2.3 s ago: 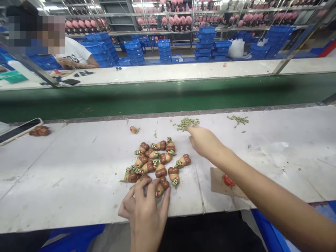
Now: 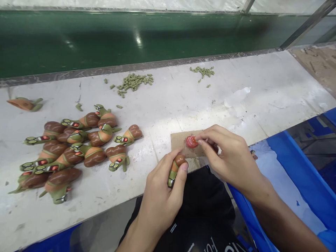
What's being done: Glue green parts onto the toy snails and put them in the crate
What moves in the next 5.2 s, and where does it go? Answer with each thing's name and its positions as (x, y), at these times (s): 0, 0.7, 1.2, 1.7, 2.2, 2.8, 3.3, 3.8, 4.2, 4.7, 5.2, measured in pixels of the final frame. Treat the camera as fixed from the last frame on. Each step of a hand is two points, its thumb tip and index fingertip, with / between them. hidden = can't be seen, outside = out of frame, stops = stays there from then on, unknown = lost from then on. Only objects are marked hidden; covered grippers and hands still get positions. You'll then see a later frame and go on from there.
brown and green toy snail: (176, 168) (179, 170) (178, 173) (179, 176) (176, 173) (175, 171) (174, 172) (165, 168) (171, 167) (171, 166) (180, 162)
small green plastic part: (197, 139) (200, 149) (193, 156) (190, 159) (188, 158) (185, 157) (186, 157) (171, 151) (175, 151) (174, 148) (180, 145)
small green plastic part: hidden hidden hidden hidden hidden hidden hidden (194, 114) (189, 165) (196, 154) (196, 139)
left hand: (183, 163)/(186, 153) (187, 166)/(186, 151) (187, 167)/(190, 160) (189, 170)/(193, 163) (182, 167)/(184, 163) (182, 166)/(179, 162) (183, 165)/(180, 164) (183, 164)/(170, 160) (187, 163)/(176, 159) (185, 164)/(174, 155) (190, 158)/(182, 155)
right hand: (202, 139)/(194, 144) (202, 147)/(200, 147) (194, 155)/(193, 154) (192, 158)/(189, 160) (194, 158)/(187, 148) (205, 89)/(199, 90) (197, 83)/(191, 81) (194, 114)/(192, 117) (190, 163)/(187, 167) (199, 151)/(196, 152) (200, 140)/(194, 145)

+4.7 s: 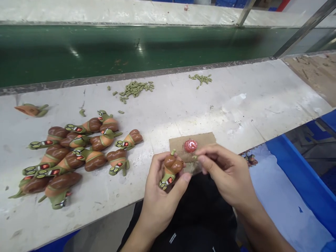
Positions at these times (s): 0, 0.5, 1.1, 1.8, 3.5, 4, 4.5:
brown and green toy snail: (171, 170) (180, 166) (175, 171) (180, 177) (275, 149) (258, 154) (258, 154)
small green plastic part: (173, 152) (180, 149) (173, 156) (182, 162) hidden hidden hidden
small green plastic part: (195, 157) (195, 143) (192, 157) (189, 166) hidden hidden hidden
left hand: (185, 168)/(173, 160) (189, 162)/(181, 159) (185, 169)/(182, 163) (190, 177)/(190, 171) unknown
right hand: (198, 155)/(195, 156) (199, 144)/(193, 149) (193, 156)/(192, 157) (192, 164)/(186, 167) (256, 148)/(259, 147) unknown

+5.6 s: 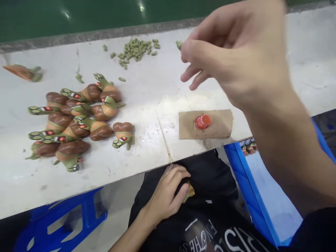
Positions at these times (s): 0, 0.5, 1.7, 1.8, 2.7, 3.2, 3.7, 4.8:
brown and green toy snail: (188, 190) (183, 188) (182, 149) (180, 144) (186, 142) (188, 141) (186, 144) (165, 128)
small green plastic part: (180, 46) (236, 150) (205, 117) (205, 115) (209, 128) (204, 129) (201, 132) (169, 110)
left hand: (185, 186)/(193, 180) (188, 190)/(190, 181) (191, 146)/(191, 137) (190, 142)/(190, 133) (189, 140)/(193, 130) (193, 139)/(200, 130) (193, 142)/(198, 134) (170, 122)/(176, 128)
right hand: (180, 49)/(186, 64) (232, 150)/(239, 151) (211, 118)/(205, 123) (210, 117)/(204, 123) (211, 125)/(210, 125) (205, 130)/(205, 128) (205, 134)/(200, 133) (205, 81)/(198, 84)

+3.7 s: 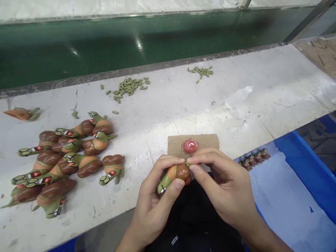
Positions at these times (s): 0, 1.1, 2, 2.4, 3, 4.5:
brown and green toy snail: (175, 177) (153, 163) (172, 176) (172, 174) (172, 173) (179, 188)
small green plastic part: (187, 165) (157, 145) (178, 154) (178, 153) (176, 153) (183, 174)
small green plastic part: hidden (186, 113) (192, 175) (194, 143) (196, 146) (191, 177)
left hand: (182, 174)/(186, 165) (158, 158)/(165, 160) (188, 173)/(180, 168) (184, 173)/(178, 164) (184, 171)/(176, 162) (188, 190)/(186, 178)
right hand: (192, 165)/(185, 166) (189, 113)/(184, 115) (192, 173)/(190, 176) (200, 142)/(192, 148) (202, 145)/(195, 150) (192, 175)/(183, 176)

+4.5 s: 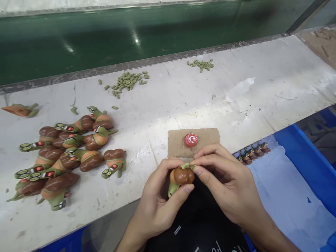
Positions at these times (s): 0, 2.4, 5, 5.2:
brown and green toy snail: (180, 178) hidden (272, 145) (272, 145)
brown and green toy snail: (114, 162) (130, 168) (167, 204) (167, 194)
small green plastic part: hidden hidden (198, 148) (193, 135)
left hand: (189, 181)/(187, 169) (127, 175)/(131, 170) (180, 194)/(169, 181) (178, 187)/(171, 175)
right hand: (193, 166)/(184, 166) (218, 131)/(210, 115) (201, 146)/(195, 151) (199, 135)/(193, 143)

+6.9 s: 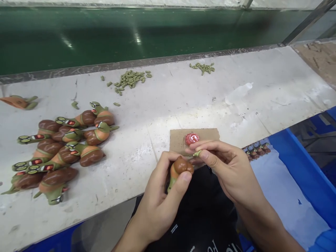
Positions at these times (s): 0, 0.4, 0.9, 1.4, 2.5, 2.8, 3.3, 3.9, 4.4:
brown and green toy snail: (179, 172) (183, 173) (185, 176) (179, 171) (182, 169) (178, 168) (175, 171) (180, 175) (183, 174)
small green plastic part: (197, 153) (192, 156) (192, 161) (181, 156) (184, 156) (179, 155) (166, 155) (176, 161) (181, 161)
small green plastic part: hidden hidden hidden hidden hidden hidden (199, 166) (196, 169) (194, 134)
left hand: (185, 167)/(188, 166) (192, 171)/(196, 162) (195, 175)/(198, 171) (182, 169)/(185, 162) (186, 167)/(187, 162) (181, 165)/(183, 161) (190, 163)/(182, 164) (192, 169)/(187, 171) (185, 170)/(188, 175)
right hand: (196, 151)/(194, 152) (192, 154)/(191, 154) (193, 158)/(190, 159) (202, 119)/(195, 112) (191, 66)/(187, 67) (187, 62)/(181, 64) (196, 163)/(199, 163) (195, 166)/(195, 167) (199, 133)/(194, 136)

